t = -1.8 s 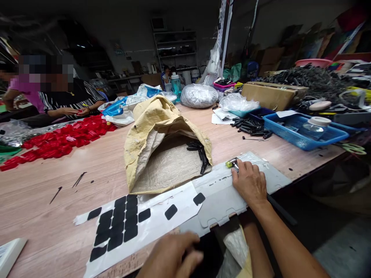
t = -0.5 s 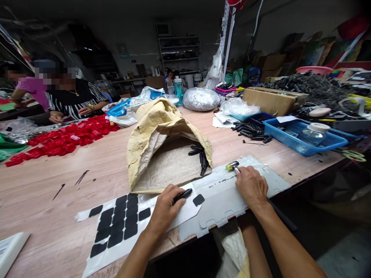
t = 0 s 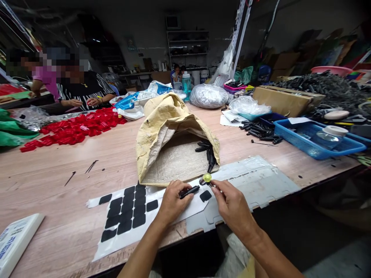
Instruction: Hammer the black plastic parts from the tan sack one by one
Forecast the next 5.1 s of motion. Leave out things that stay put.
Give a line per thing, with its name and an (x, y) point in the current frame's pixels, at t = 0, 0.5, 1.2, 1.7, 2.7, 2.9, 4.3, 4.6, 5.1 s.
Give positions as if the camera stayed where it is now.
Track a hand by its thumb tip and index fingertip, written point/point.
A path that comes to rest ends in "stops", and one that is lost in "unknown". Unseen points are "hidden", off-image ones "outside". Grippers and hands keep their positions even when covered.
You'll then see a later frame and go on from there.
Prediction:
small hammer with yellow-green head and black grip: (232, 205) (222, 209) (269, 187) (269, 185) (269, 185) (269, 185) (274, 188) stops
black plastic part: hidden hidden hidden hidden hidden hidden hidden (209, 158) (199, 180)
right hand: (216, 187)/(209, 182) (206, 194)/(198, 186) (245, 168)/(244, 163) (195, 192)/(199, 194) (197, 197)/(201, 194) (195, 198)/(200, 195) (246, 171)/(250, 167) (246, 171)/(249, 166) (250, 171)/(251, 168)

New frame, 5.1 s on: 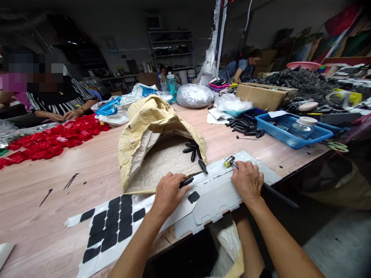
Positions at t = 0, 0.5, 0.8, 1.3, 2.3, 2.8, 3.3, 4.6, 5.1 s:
small hammer with yellow-green head and black grip: (255, 181) (220, 201) (210, 204) (205, 204) (247, 180) (247, 180) (247, 180) (254, 183) (254, 184)
black plastic part: (185, 182) (180, 191) (181, 191) (180, 192) (186, 192) (187, 191) (188, 191) hidden hidden
black plastic part: (203, 166) (203, 166) (203, 166) (203, 166) (203, 166) (203, 166) (203, 166) (202, 167) (188, 177)
left hand: (189, 185)/(188, 181) (183, 193)/(183, 189) (183, 194)/(184, 190) (182, 194)/(183, 191) (181, 192)/(184, 193) (180, 191)/(184, 191) (182, 192)/(185, 192) (199, 165)/(198, 170) (190, 181)/(189, 178)
right hand: (236, 167)/(236, 164) (208, 183)/(202, 179) (199, 188)/(192, 180) (194, 189)/(187, 183) (186, 197)/(190, 197) (185, 198)/(187, 195) (187, 197)/(189, 198) (238, 169)/(239, 165) (238, 169)/(239, 167)

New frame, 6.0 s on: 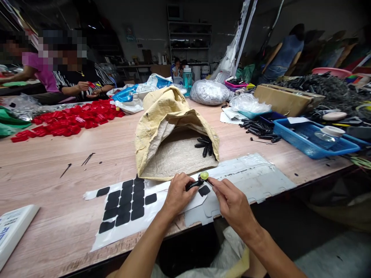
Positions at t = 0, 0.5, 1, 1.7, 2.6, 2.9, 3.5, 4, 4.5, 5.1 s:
small hammer with yellow-green head and black grip: (231, 202) (245, 187) (265, 178) (265, 178) (267, 181) (266, 180) (267, 181) (265, 182) (229, 200) (257, 184)
black plastic part: hidden hidden hidden hidden hidden (201, 143) (193, 163) (193, 184) stops
right hand: (217, 190)/(208, 178) (231, 176)/(228, 167) (231, 170)/(229, 161) (198, 183)/(202, 186) (246, 164)/(248, 161) (246, 164)/(248, 161) (246, 164)/(248, 161) (250, 168)/(247, 165) (219, 188)/(208, 176) (242, 174)/(239, 167)

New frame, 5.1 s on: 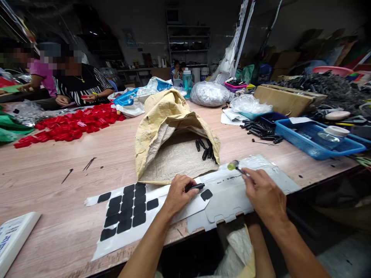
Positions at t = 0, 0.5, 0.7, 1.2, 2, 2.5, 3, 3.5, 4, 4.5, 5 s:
small hammer with yellow-green head and black grip: (261, 188) (271, 185) stops
black plastic part: (195, 187) (195, 187) (198, 187) (195, 184) (198, 185) (199, 187) (199, 187) (198, 185) (198, 186) (217, 227) hidden
left hand: (198, 190)/(198, 188) (199, 190)/(197, 187) (197, 188)/(197, 187) (192, 184)/(195, 184) (195, 184)/(196, 186) (193, 181)/(194, 191) (195, 182)/(195, 191) (197, 188)/(199, 185) (198, 188)/(200, 187) (210, 228)/(214, 224) (207, 181)/(205, 174)
right hand: (245, 177)/(241, 169) (208, 189)/(207, 181) (201, 190)/(203, 189) (198, 186)/(202, 190) (200, 189)/(203, 188) (199, 191)/(204, 192) (200, 192)/(202, 186) (203, 188)/(203, 185) (202, 187)/(204, 191) (244, 168)/(247, 161) (243, 169)/(247, 161)

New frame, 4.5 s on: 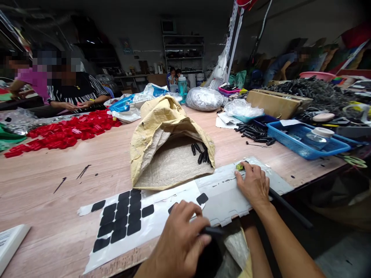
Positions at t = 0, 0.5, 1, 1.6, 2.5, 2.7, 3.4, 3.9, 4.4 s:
small hammer with yellow-green head and black grip: (265, 188) (265, 188) (267, 186) (267, 192) (220, 214) (235, 201) (258, 187) stops
black plastic part: (193, 150) (193, 150) (191, 148) (193, 191) (189, 193) (192, 192) (192, 188) hidden hidden
left hand: (205, 232)/(209, 228) (201, 184)/(199, 178) (191, 155)/(190, 154) (195, 194)/(194, 190) (193, 196)/(193, 193) (194, 195)/(193, 192) (190, 187)/(192, 196) (204, 262)/(204, 249) (197, 145)/(195, 148)
right hand: (239, 170)/(242, 163) (238, 171)/(242, 163) (239, 171)/(242, 163) (247, 176)/(242, 169) (206, 197)/(197, 188) (219, 185)/(213, 177) (239, 172)/(238, 167) stops

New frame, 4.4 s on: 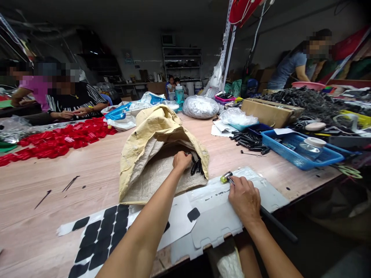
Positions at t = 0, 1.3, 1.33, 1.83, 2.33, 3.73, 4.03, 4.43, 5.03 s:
small hammer with yellow-green head and black grip: (252, 201) (225, 223) (224, 223) (213, 229) (255, 200) stops
black plastic part: (191, 158) (183, 206) (184, 206) (182, 206) (182, 206) hidden hidden hidden hidden
black plastic part: hidden hidden hidden hidden hidden hidden (193, 166) (183, 168) (181, 205)
left hand: (191, 156)/(189, 158) (184, 211)/(184, 205) (184, 211)/(184, 205) (183, 211)/(183, 208) (184, 209)/(184, 206) (191, 226)/(193, 220) (194, 164)/(194, 164) (189, 172)/(188, 170) (184, 208)/(183, 203)
right hand: (234, 185)/(232, 179) (210, 206)/(203, 198) (208, 206)/(202, 198) (198, 212)/(191, 204) (238, 183)/(236, 177) stops

